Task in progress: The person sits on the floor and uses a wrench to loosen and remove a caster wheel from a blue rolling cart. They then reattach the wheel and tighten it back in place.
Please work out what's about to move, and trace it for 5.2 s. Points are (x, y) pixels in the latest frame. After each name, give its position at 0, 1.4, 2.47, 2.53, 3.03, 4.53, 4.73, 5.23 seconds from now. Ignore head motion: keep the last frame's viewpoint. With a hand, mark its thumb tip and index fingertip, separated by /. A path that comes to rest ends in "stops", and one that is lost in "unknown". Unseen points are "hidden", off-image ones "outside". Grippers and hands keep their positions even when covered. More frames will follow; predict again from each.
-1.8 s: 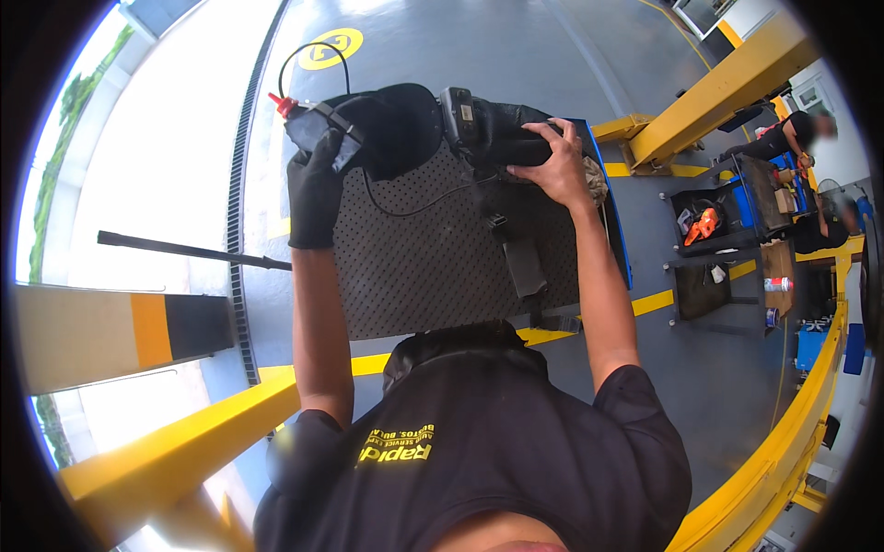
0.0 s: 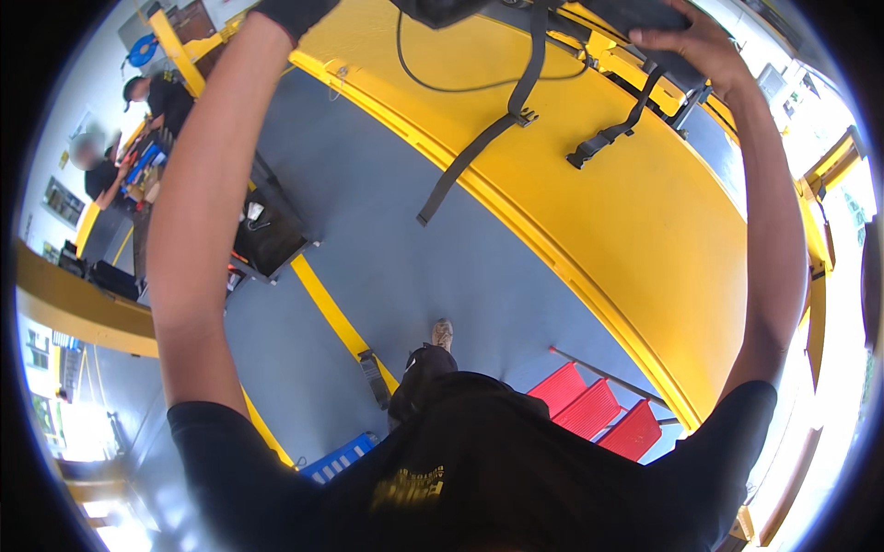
small black bottle with red nozzle: hidden (168, 172) (223, 205) (225, 204) (240, 223) hidden hidden hidden
black cap with cable: (442, 10) (540, 84) stops
black pouch with buckle straps: (638, 19) (646, 125) stops
blue rolling tool cart: (338, 460) (338, 460) (338, 460) (338, 460) (338, 460) (338, 460) (338, 460) outside
left hand: outside (200, 176)/(199, 166) (348, 431)/(355, 427) (364, 423)/(372, 420) (502, 461)/(497, 452) outside outside outside
right hand: (641, 44)/(659, 9) (194, 163)/(193, 147) (239, 207)/(246, 197) (240, 206)/(247, 198) (272, 315)/(275, 313) outside outside outside

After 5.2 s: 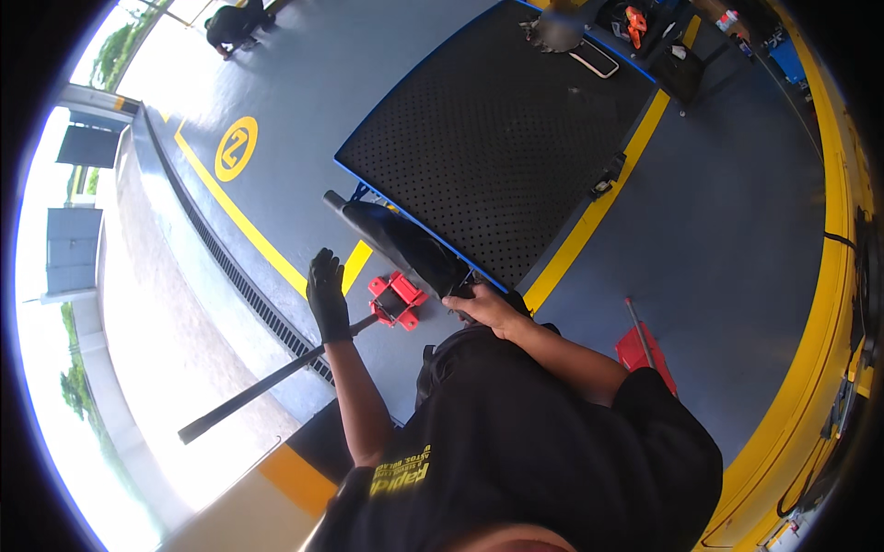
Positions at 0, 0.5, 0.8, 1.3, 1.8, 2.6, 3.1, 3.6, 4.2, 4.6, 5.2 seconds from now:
blue rolling tool cart: (497, 152) (506, 126) (503, 119) (487, 125) (480, 127) (496, 125) (495, 120) (498, 120) (472, 136) (467, 135) (479, 139)
left hand: (321, 265)/(324, 249) (332, 214)/(326, 203) (333, 194)/(340, 187) (334, 199)/(346, 194) (328, 197)/(335, 200) (332, 189)/(334, 203) (330, 186)/(333, 198) (336, 191)/(340, 194) (339, 215)/(350, 211) (344, 242)/(368, 242) (452, 283)/(448, 288)
right hand: (445, 305)/(451, 308) (436, 299)/(466, 291) (436, 295)/(468, 285) (448, 286)/(464, 299) (459, 277)/(462, 303) (461, 277)/(469, 292) (459, 271)/(467, 289) (463, 272)/(474, 290) (456, 282)/(466, 298) (446, 292)/(465, 308) (448, 310)/(464, 306)

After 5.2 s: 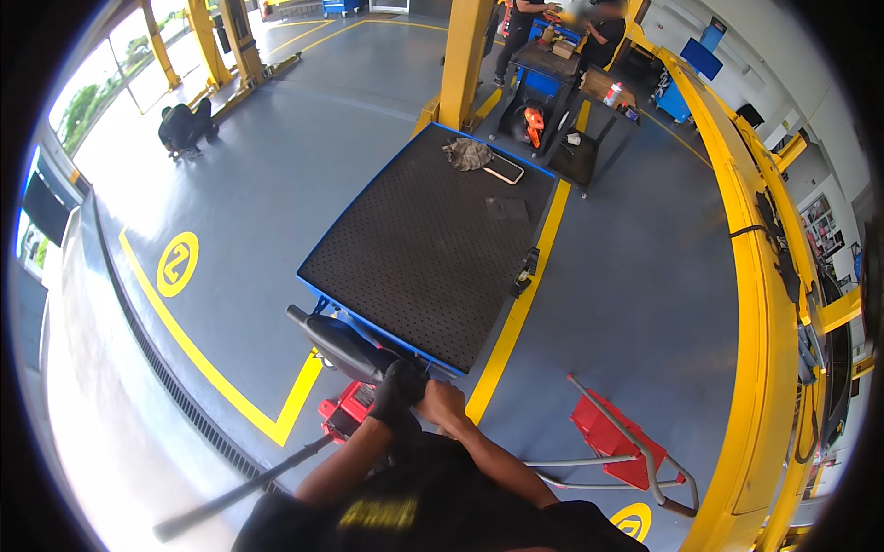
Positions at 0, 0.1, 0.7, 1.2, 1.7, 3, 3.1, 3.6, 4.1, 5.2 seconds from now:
blue rolling tool cart: (435, 246) (445, 246) (430, 244) (423, 265) (436, 259) (436, 242) (436, 243) (430, 246) (450, 235) (442, 249)
left hand: (421, 372)/(418, 377) (426, 371)/(422, 374) (414, 365)/(412, 370) (420, 380)/(420, 378) (430, 395)/(426, 390) (430, 368)/(427, 372) (428, 371)/(424, 373) (426, 373)/(427, 374) (432, 362)/(428, 359) (424, 364)/(423, 370)
right hand: (418, 400)/(432, 396) (422, 400)/(436, 396) (412, 406)/(420, 393) (415, 419)/(426, 411) (425, 427)/(438, 417) (415, 400)/(420, 393) (415, 402)/(421, 394) (412, 404)/(420, 395) (557, 225)/(555, 216) (422, 400)/(433, 389)

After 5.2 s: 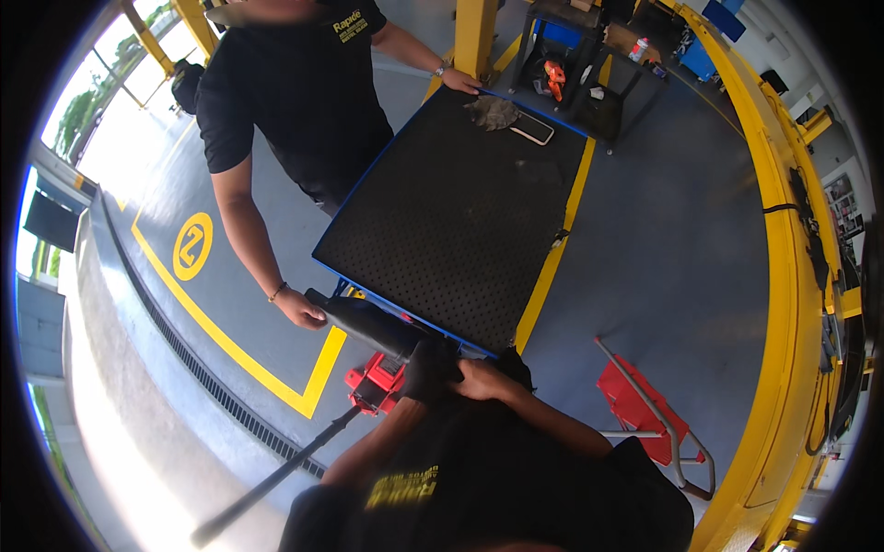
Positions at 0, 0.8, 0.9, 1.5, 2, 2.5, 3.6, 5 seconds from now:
blue rolling tool cart: (463, 221) (457, 219) (452, 217) (445, 226) (457, 216) (450, 217) (439, 233) (418, 304)
left hand: (448, 346)/(446, 351) (433, 353)/(435, 357) (429, 349)/(434, 355) (415, 345)/(417, 336) (419, 272)/(424, 271) (438, 221)/(445, 226) (452, 215)/(455, 216) (427, 390)/(408, 402)
right hand: (447, 384)/(457, 371) (451, 387)/(457, 377) (449, 384)/(457, 373) (451, 386)/(457, 377) (461, 319)/(466, 314) (485, 274)/(485, 274) (494, 260)/(497, 260) (506, 237)/(518, 234)

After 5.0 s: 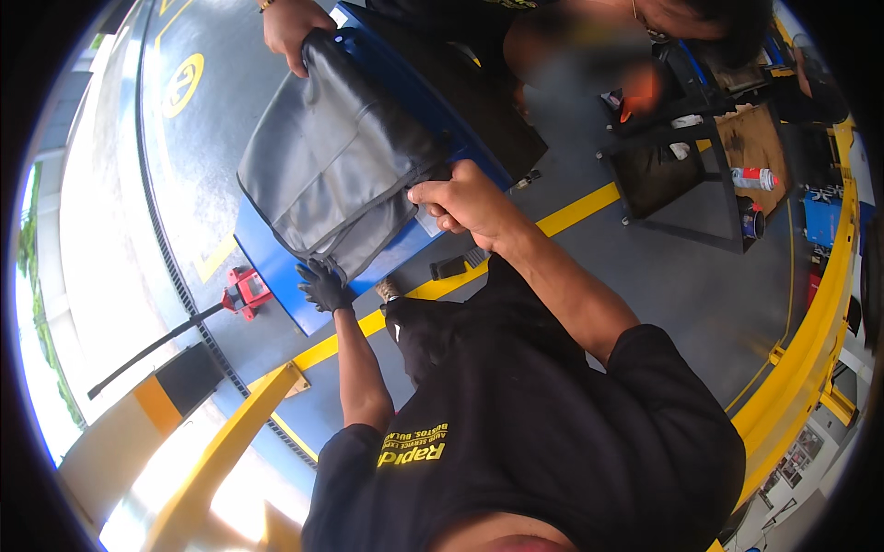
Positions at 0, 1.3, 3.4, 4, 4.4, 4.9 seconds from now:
blue rolling tool cart: (366, 172) (376, 173) (676, 202) stops
left hand: (319, 263)/(300, 263) (275, 301)/(255, 313) (354, 290)/(354, 290) (426, 319)/(426, 314) (434, 344)/(434, 343) (410, 354)/(415, 353)
right hand: (414, 195)/(431, 202) (410, 229)/(423, 235) (520, 258)/(519, 262) (580, 222)/(579, 227) (502, 200)/(505, 202) (492, 228)/(496, 231)

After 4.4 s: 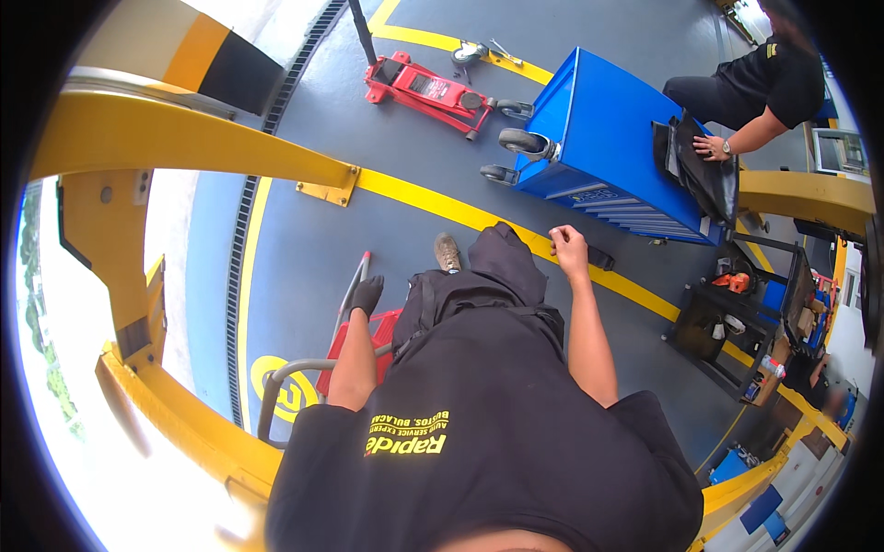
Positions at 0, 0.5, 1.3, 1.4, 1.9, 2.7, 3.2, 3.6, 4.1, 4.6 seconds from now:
red floor jack: (425, 94) (425, 94) (425, 94) (425, 94) (425, 94) (425, 94) (425, 94) (573, 273) (502, 305) (477, 297)
left hand: (382, 281)/(381, 280) (359, 268)/(361, 271) (401, 179)/(397, 179) (396, 163)/(392, 165) (343, 219)/(337, 221) (374, 38)/(369, 39) (477, 37)/(474, 37) (514, 44)/(514, 44) (528, 63)/(529, 63) outside
right hand: (555, 232)/(554, 236) (519, 245)/(517, 250) (481, 177)/(486, 179) (447, 165)/(453, 169) (416, 172)/(430, 173) (371, 165)/(369, 171) (338, 326)/(308, 378) (293, 433)/(285, 407) (182, 405)/(181, 394) (173, 416)/(172, 405)

